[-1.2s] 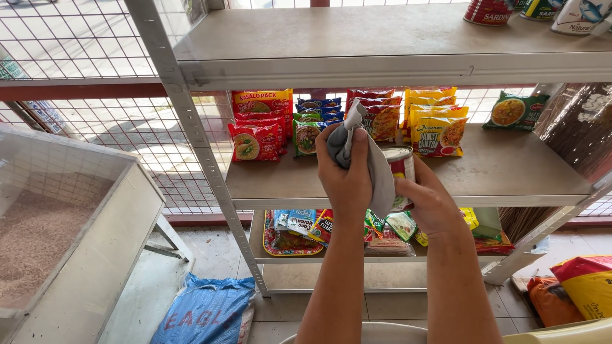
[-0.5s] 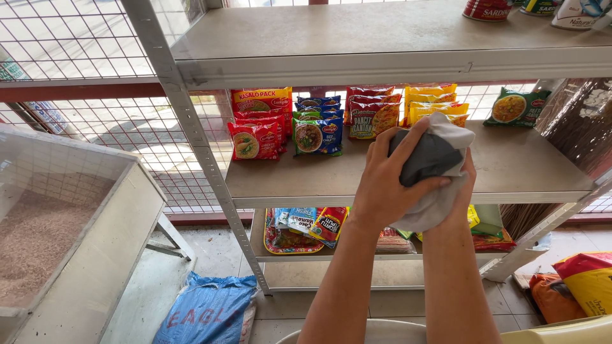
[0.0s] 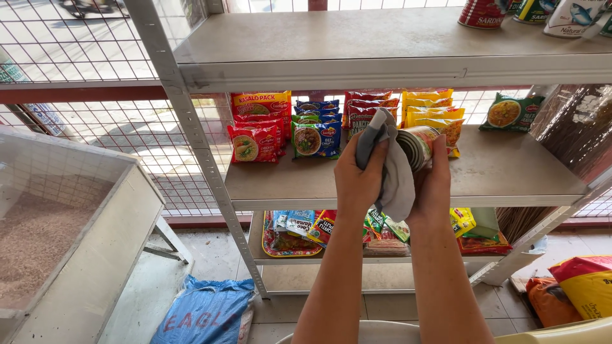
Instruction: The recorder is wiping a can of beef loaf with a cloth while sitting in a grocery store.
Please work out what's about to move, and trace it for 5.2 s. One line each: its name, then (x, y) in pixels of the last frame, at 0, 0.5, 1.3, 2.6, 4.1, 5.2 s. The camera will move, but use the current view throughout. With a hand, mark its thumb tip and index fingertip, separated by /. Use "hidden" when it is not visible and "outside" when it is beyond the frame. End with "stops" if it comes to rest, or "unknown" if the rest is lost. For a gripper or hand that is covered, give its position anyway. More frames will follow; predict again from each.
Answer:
red beef loaf can: (419, 148) (432, 140) (430, 140) (412, 145) (407, 144) (420, 142)
grey and white cloth: (387, 162) (414, 180) (411, 180) (380, 171) (377, 171) (390, 173)
left hand: (386, 142)/(380, 132) (428, 169)/(397, 134) (429, 172)/(397, 134) (376, 141)/(373, 141) (377, 142)/(368, 143) (396, 157)/(381, 140)
right hand: (446, 138)/(404, 132) (456, 140)/(418, 138) (457, 141)/(409, 135) (436, 144)/(401, 136) (432, 146)/(413, 136) (448, 146)/(407, 137)

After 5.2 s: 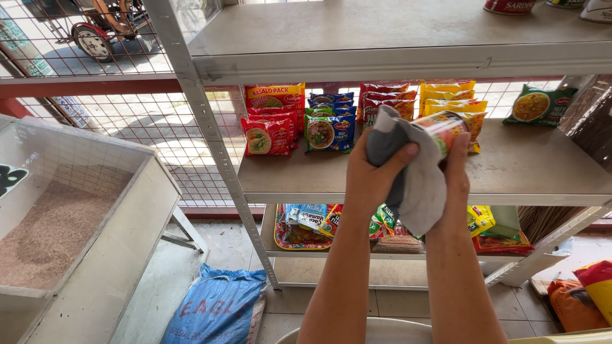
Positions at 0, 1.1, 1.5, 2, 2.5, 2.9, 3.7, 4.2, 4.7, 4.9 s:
red beef loaf can: (439, 135) (440, 137) (448, 137) (435, 137) (419, 139) (421, 140) (420, 153) (415, 159) (432, 146) (451, 139)
grey and white cloth: (406, 167) (397, 161) (400, 171) (397, 167) (378, 165) (397, 172) (380, 173) (375, 177) (394, 172) (415, 175)
left hand: (413, 150)/(398, 132) (398, 141)/(392, 130) (405, 145)/(401, 134) (394, 140)/(393, 135) (347, 137)/(370, 134) (400, 140)/(396, 136) (374, 140)/(383, 140) (370, 139)/(378, 137) (385, 137)/(392, 133) (423, 151)/(412, 134)
right hand: (470, 138)/(425, 130) (470, 145)/(451, 124) (488, 146)/(445, 123) (468, 144)/(438, 126) (429, 146)/(447, 136) (425, 151)/(441, 130) (415, 153)/(436, 133) (421, 158)/(432, 131) (454, 143)/(449, 132) (486, 140)/(451, 126)

